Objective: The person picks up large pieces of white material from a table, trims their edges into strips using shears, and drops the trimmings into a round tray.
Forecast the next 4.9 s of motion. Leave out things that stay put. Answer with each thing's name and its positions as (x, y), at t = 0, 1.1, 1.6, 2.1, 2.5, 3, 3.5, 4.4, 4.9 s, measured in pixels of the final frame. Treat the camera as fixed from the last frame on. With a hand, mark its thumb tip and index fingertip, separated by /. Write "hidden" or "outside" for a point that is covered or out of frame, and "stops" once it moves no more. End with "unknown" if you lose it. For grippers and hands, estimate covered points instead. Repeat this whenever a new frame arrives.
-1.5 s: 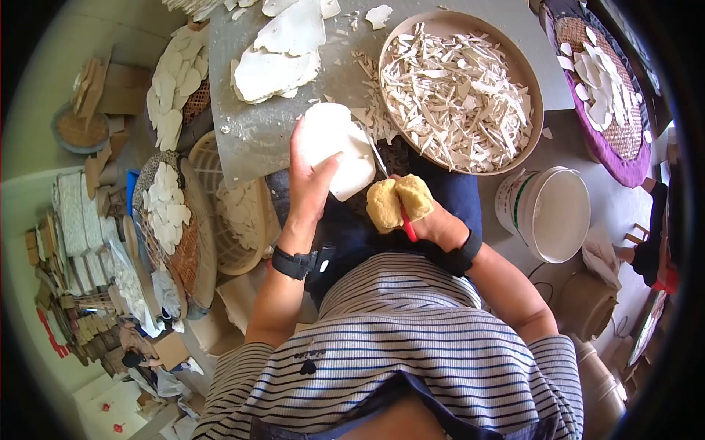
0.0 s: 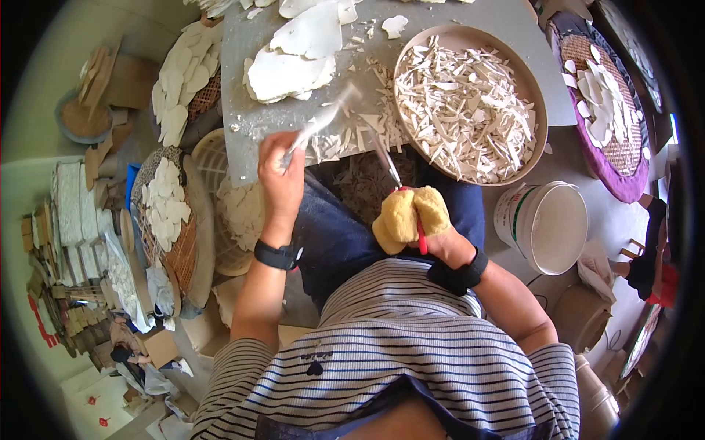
shears with red, yellow-padded handles: (403, 198) (400, 187) (404, 190) (414, 188) (415, 193) (407, 187) (404, 196) (399, 194) (404, 204)
large flat white slice: (322, 121) (344, 154) (343, 155) (337, 147) (340, 138) (355, 153) (354, 161) (345, 161) hidden
left hand: (304, 148)/(303, 137) (332, 169)/(316, 144) (327, 164)/(309, 137) (304, 157)/(308, 149) (319, 170)/(314, 141) (345, 171)/(324, 148) (344, 176)/(331, 143) (331, 165)/(339, 134) (512, 42)/(514, 42)

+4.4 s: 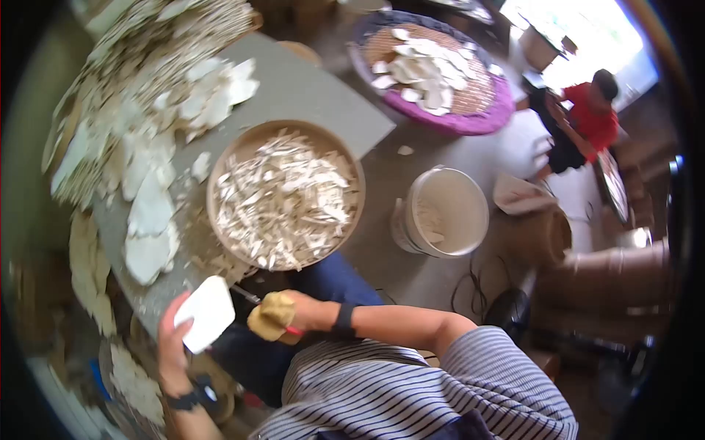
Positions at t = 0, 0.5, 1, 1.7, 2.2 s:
small jagged white piece: (202, 166) (202, 166) (200, 163) (196, 287) (216, 279)
left hand: (195, 324)/(193, 296) (238, 157)/(247, 148) (201, 167)/(190, 166) (193, 299)/(186, 290) (206, 291)/(202, 278)
right hand: (269, 326)/(266, 320) (281, 325)/(276, 318) (279, 324)/(276, 318) (264, 326)/(249, 315) (270, 324)/(256, 312)

